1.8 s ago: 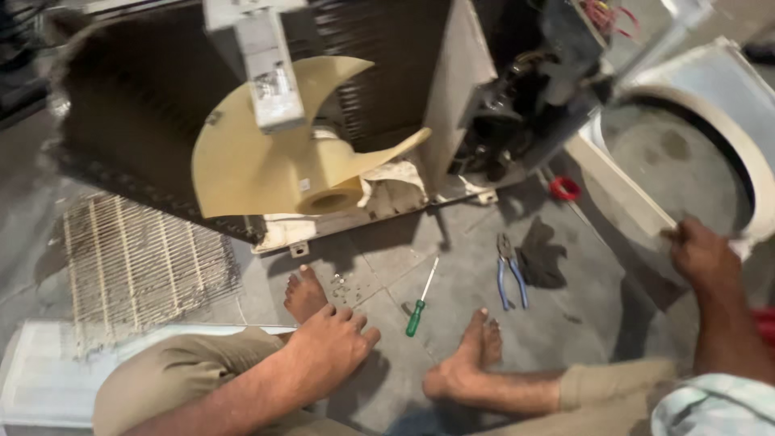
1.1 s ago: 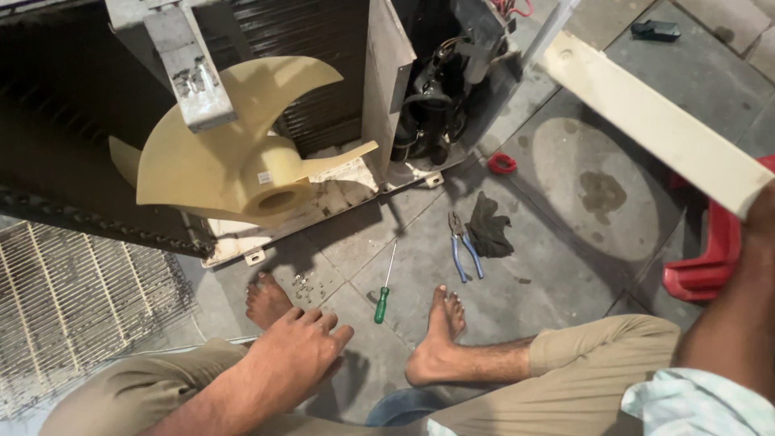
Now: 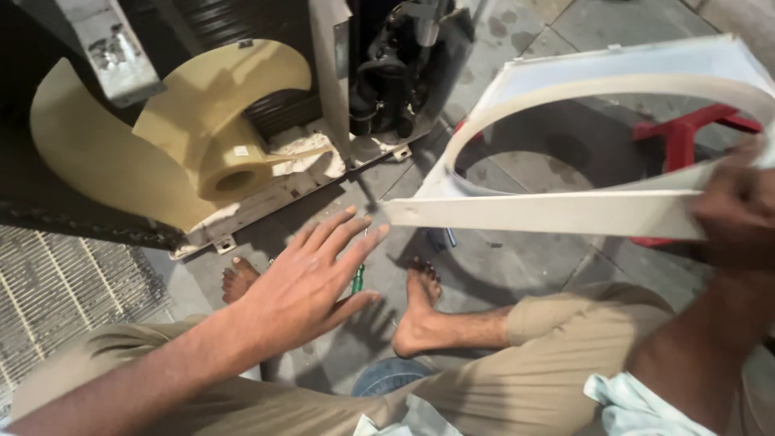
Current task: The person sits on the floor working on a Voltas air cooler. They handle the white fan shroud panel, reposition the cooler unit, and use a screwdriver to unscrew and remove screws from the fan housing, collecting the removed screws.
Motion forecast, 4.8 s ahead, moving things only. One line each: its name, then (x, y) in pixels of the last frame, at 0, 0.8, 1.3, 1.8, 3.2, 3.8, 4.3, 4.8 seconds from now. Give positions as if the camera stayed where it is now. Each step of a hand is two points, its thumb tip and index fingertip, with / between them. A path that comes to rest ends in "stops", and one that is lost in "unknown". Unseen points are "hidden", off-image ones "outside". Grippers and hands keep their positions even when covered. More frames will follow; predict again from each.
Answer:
white front panel with round fan opening: (593, 151) (459, 87) (458, 89) (523, 94) (586, 114) (579, 91) (612, 153) (635, 222)
left hand: (373, 298)/(378, 228) (388, 154)/(383, 130) (385, 158)/(360, 144) (414, 219)/(401, 199) (690, 229)/(688, 180) (627, 84)/(634, 104) (701, 165)/(700, 169) (694, 268)/(675, 269)
right hand: (684, 154)/(703, 194) (292, 204)/(298, 187) (375, 239)/(389, 231) (603, 38)/(558, 32) (577, 231)/(619, 207) (574, 272)/(676, 240) (600, 260)/(617, 264) (724, 283)/(689, 261)

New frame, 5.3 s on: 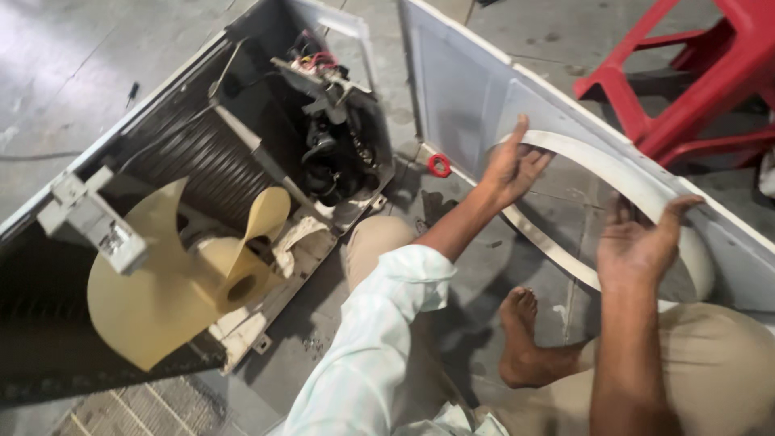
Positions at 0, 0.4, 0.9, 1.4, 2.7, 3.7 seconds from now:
white front panel with round fan opening: (569, 176) (567, 154) (548, 153) (551, 160) (538, 144) (538, 143)
left hand: (524, 117)/(543, 123) (578, 146)/(595, 144) (580, 149)/(596, 150) (584, 156)/(596, 155) (606, 122)/(625, 120) (617, 112)/(641, 109)
right hand: (697, 200)/(665, 181) (759, 215)/(734, 188) (747, 209)/(727, 188) (745, 215)/(724, 194) unknown

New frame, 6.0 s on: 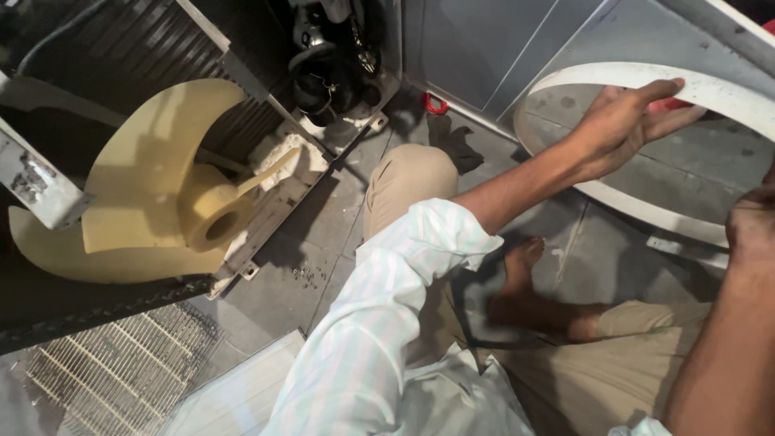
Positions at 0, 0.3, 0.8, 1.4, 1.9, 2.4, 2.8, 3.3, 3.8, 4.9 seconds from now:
white front panel with round fan opening: (587, 97) (593, 87) (584, 95) (593, 101) (590, 97) (591, 100) (600, 126) (634, 182) stops
left hand: (671, 88)/(689, 94) (670, 77)/(677, 83) (564, 64)/(531, 100) (549, 79)/(564, 76) (548, 75)/(564, 81) (546, 73)/(564, 76) (534, 86)/(551, 88) (572, 211)/(572, 218) (599, 257)/(597, 257) (486, 344)/(494, 341)
right hand: outside outside outside outside outside outside/(750, 163) (762, 298)/(755, 304) (755, 303)/(765, 306) (695, 307)/(741, 296) (596, 346)/(585, 330)

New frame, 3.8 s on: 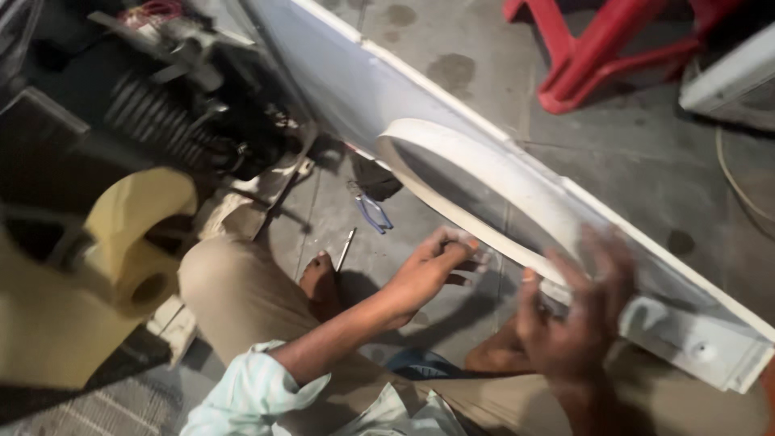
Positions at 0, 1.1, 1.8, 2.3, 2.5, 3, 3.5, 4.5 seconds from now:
white front panel with round fan opening: (472, 176) (472, 176) (461, 177) (473, 267) (457, 328) (361, 353) (267, 412) (181, 274)
left hand: (467, 244)/(474, 246) (402, 350)/(414, 345) (665, 345)/(651, 311) (613, 403)/(610, 387) outside outside outside outside
right hand: (532, 270)/(552, 252) (510, 330)/(502, 317) (542, 316)/(547, 297) (644, 309)/(634, 301) (600, 309)/(596, 294) (414, 384)/(400, 376) outside outside

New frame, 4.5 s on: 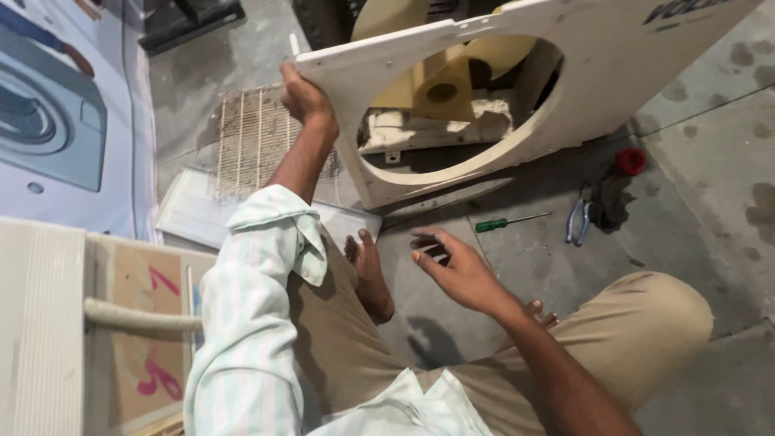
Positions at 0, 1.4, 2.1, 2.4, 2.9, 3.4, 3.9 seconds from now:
white front panel with round fan opening: (515, 97) (498, 75) (509, 63) (520, 59) (482, 95) stops
left hand: (286, 64)/(310, 67) (296, 14)/(298, 15) outside/(293, 7) outside (464, 332)/(465, 318) (442, 356)/(443, 346) (412, 305)/(409, 299)
right hand: (417, 256)/(414, 234) (412, 283)/(405, 255) (424, 258)/(422, 242) (437, 229)/(436, 217) (488, 248)/(501, 234) (418, 330)/(426, 307) (454, 319)/(442, 307)

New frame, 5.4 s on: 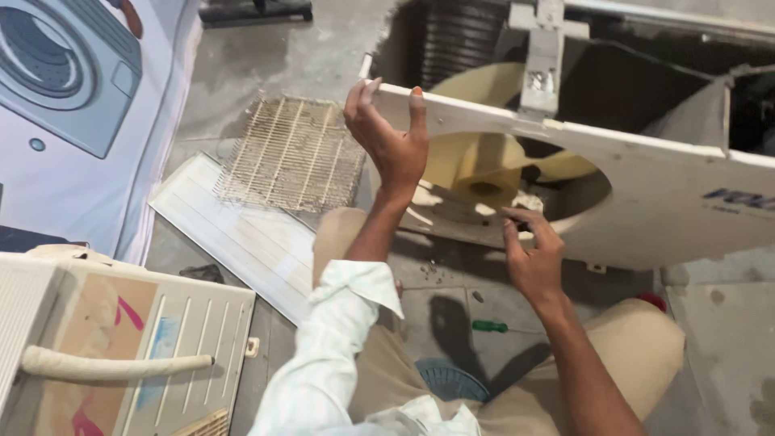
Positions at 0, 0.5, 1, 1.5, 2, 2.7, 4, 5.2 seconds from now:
white front panel with round fan opening: (563, 182) (504, 190) (555, 153) (561, 149) (567, 155) (557, 164) (566, 140) (569, 127)
left hand: (416, 94)/(375, 83) (382, 77)/(371, 78) (354, 87)/(367, 88) (330, 101)/(358, 100) (335, 137)/(357, 122) (328, 150)/(344, 135) (332, 87)/(336, 82) (343, 62)/(356, 70)
right hand: (505, 223)/(507, 212) (462, 128)/(475, 98) (425, 128)/(443, 114) (409, 125)/(430, 117) (415, 110)/(439, 109) (404, 141)/(418, 132) (405, 123)/(425, 114) (410, 105)/(430, 98)

